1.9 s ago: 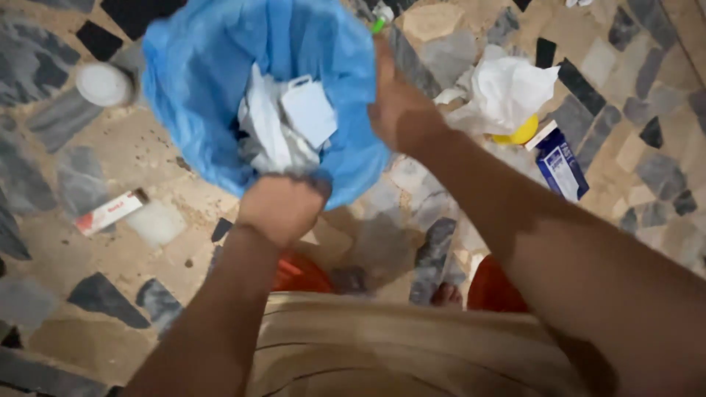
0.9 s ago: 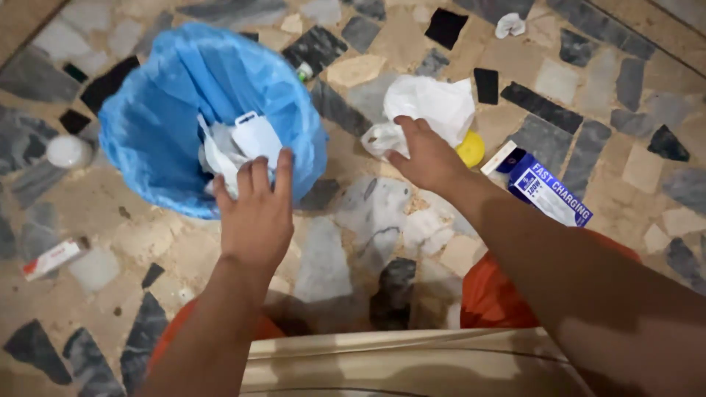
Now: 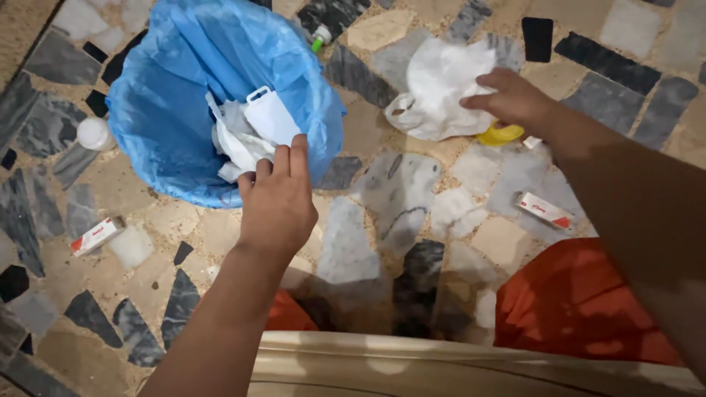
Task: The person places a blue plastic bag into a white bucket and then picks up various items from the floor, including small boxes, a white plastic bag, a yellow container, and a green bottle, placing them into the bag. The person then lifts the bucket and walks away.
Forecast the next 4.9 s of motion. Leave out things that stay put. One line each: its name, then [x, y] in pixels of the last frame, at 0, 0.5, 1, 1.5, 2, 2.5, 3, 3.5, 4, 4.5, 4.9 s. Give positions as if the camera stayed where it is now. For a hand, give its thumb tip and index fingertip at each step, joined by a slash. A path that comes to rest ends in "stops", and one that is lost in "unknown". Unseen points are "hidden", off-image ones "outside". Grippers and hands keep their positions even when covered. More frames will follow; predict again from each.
white plastic bag: [443, 88] [382, 50] [394, 74] [397, 98] [324, 94] [198, 115] [222, 130] stops
small white and red box: hidden hidden hidden [372, 250] [372, 250] [372, 250] [372, 250] [372, 250] [372, 250] [423, 192] [424, 195]
left hand: [297, 192]/[295, 137] [349, 186]/[295, 104] [387, 108]/[406, 102] [373, 138]/[375, 99] [328, 115]/[342, 92] [274, 157]/[229, 111] [323, 160]/[276, 104] [370, 221]/[374, 186] [370, 231]/[368, 189] [378, 243]/[370, 201] [368, 230]/[367, 201]
right hand: [464, 103]/[476, 84] [445, 72]/[431, 65] [390, 144]/[377, 131] [469, 53]/[389, 83] [344, 210]/[330, 175] [329, 168]/[341, 150] [344, 160]/[348, 143] [429, 178]/[412, 143] [460, 186]/[439, 155] [466, 194]/[449, 159] [449, 194]/[441, 154]

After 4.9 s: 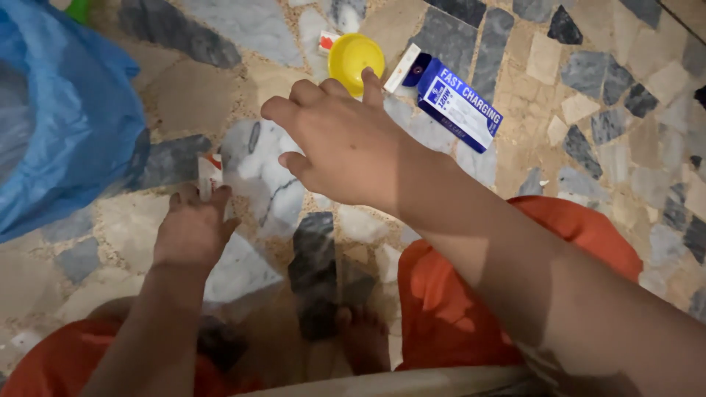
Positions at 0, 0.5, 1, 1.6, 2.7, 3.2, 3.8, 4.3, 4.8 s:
bucket lined with blue plastic bag: [50, 116] [50, 116] [50, 116] [50, 116] [1, 73] [16, 73] [37, 80] [53, 74] [89, 55]
white plastic bag: [9, 127] [9, 127] [9, 127] outside [88, 85] stops
left hand: [236, 226]/[226, 192] [219, 191]/[226, 142] outside [24, 129]/outside [99, 230]/[130, 170] [120, 104]/outside [175, 98]/[121, 52] [233, 122]/[216, 93] [242, 138]/[236, 111]
right hand: [296, 163]/[274, 115] [245, 113]/[214, 60] [97, 114]/[76, 19] [100, 125]/[85, 39] [167, 83]/[151, 5] [189, 118]/[200, 74] [205, 90]/[210, 53] [289, 57]/outside [286, 57]/outside

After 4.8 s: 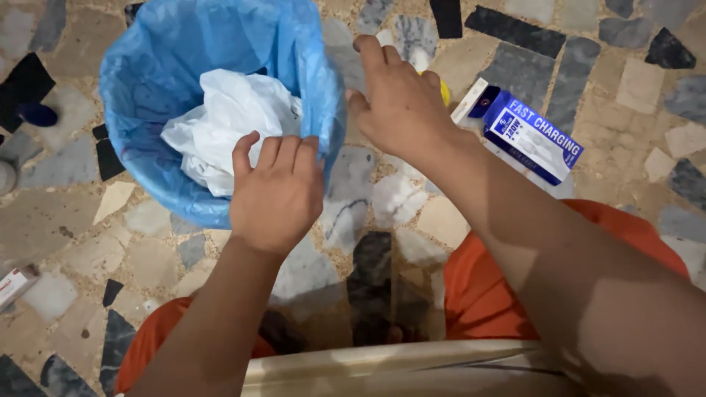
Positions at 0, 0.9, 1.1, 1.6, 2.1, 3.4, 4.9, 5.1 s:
bucket lined with blue plastic bag: [223, 105] [267, 79] [269, 77] [291, 69] [296, 66] [288, 57] [296, 65] [298, 68]
yellow plastic container: [442, 93] [442, 93] [442, 93] [422, 94] [419, 90] [348, 8] [345, 59] [345, 59]
small white and red box: [469, 100] [469, 100] [469, 100] [469, 100] [469, 100] [469, 100] [469, 100] [449, 92]
left hand: [315, 163]/[312, 142] [356, 145]/[347, 127] [354, 140]/[344, 127] [361, 126]/[362, 112] [360, 126]/[366, 105] [358, 127]/[367, 102] [358, 128]/[363, 112] [358, 128]/[364, 112]
right hand: [356, 99]/[362, 44] [389, 107]/[403, 72] [404, 108]/[423, 69] [430, 130]/[447, 89] [421, 137]/[426, 84] [341, 46]/outside [454, 136]/[468, 110] [445, 137]/[450, 117]

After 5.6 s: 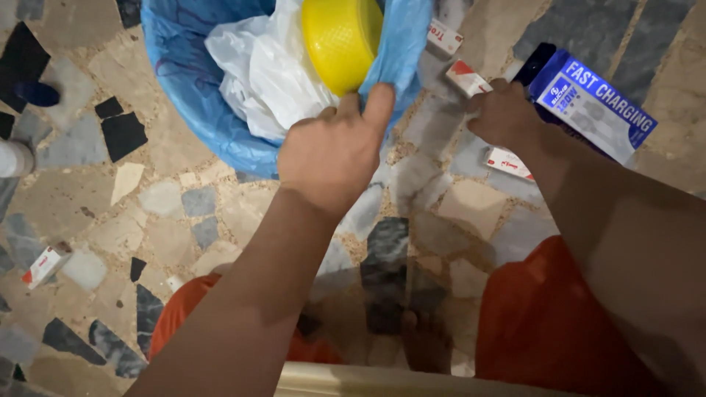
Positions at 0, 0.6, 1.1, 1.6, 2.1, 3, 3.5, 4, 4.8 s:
bucket lined with blue plastic bag: [287, 61] [286, 62] [281, 54] [277, 38] [276, 47] [282, 31] [278, 44] [281, 48] [287, 40]
small white and red box: [469, 81] [501, 93] [511, 42] [427, 30] [268, 7] stops
small white and red box: [511, 164] [498, 138] [489, 122] outside [278, 52] [254, 102] stops
blue fast charging box: [590, 108] [590, 108] [590, 108] [590, 108] [590, 108] [590, 108] [590, 108] [602, 109] [548, 104]
left hand: [362, 125]/[368, 107] [363, 124]/[367, 107] [364, 122]/[369, 106] [362, 124]/[370, 99] [361, 125]/[373, 92] [360, 119]/[363, 105] [356, 120]/[358, 110] [357, 118]/[360, 108] [358, 120]/[364, 106]
right hand: [471, 129]/[465, 108] [482, 174]/[494, 126] [469, 117]/[492, 78] outside [314, 77]/outside [504, 33]/outside [551, 127]/[565, 68] [526, 156]/[543, 98] [536, 103]/[548, 77]

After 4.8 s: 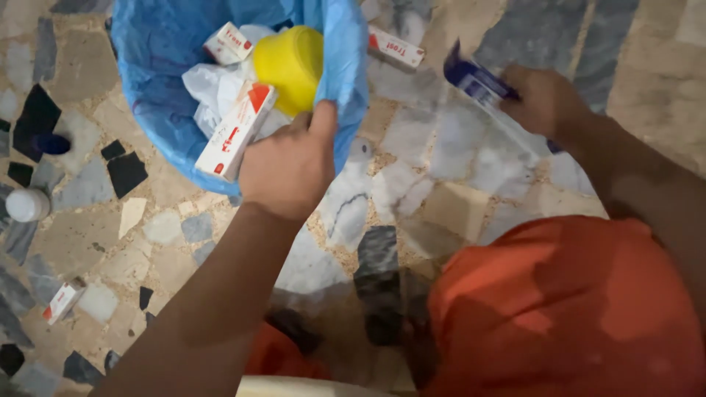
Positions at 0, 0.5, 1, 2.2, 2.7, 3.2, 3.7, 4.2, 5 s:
bucket lined with blue plastic bag: [239, 75] [235, 70] [228, 84] [182, 89] [176, 88] [147, 40] [133, 17] [122, 12] [96, 29]
blue fast charging box: [499, 101] [349, 4] [219, 60] outside stops
left hand: [315, 137]/[318, 124] [323, 140]/[321, 118] [310, 141]/[318, 110] [246, 188]/[237, 131] [232, 171]/[235, 119] [199, 130]/[213, 93] [185, 95]/[197, 62] [189, 89]/[199, 60] [172, 76]/[175, 52]
right hand: [497, 103]/[505, 77] outside [293, 68]/[263, 30] [288, 87]/outside [289, 65]/outside [252, 10]/outside outside [200, 2]/outside [380, 84]/[386, 47]

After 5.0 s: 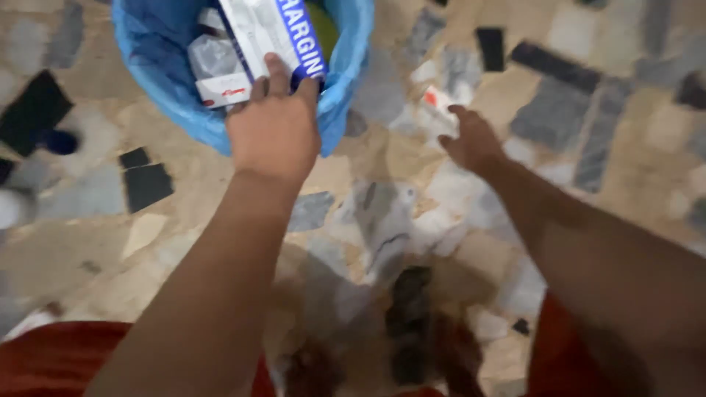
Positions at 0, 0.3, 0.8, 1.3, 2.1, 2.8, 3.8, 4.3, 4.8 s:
bucket lined with blue plastic bag: [243, 50] [250, 67] [250, 61] [246, 44] [236, 45] outside outside outside outside
small white and red box: [440, 107] [440, 107] [442, 102] [436, 57] [309, 41] [21, 195] outside stops
left hand: [303, 108]/[309, 86] [304, 111]/[315, 79] [303, 113]/[312, 81] [308, 112]/[314, 82] [297, 154]/[309, 131] [75, 265]/[98, 231] [77, 349]/[12, 329] [66, 381]/[16, 354] [78, 341]/[33, 317]
right hand: [443, 138]/[453, 108] [436, 148]/[438, 120] [436, 145]/[436, 125] [422, 108]/[418, 83] [336, 115]/[320, 28] [129, 221]/[77, 220] [20, 292]/outside [38, 272]/[5, 261] outside

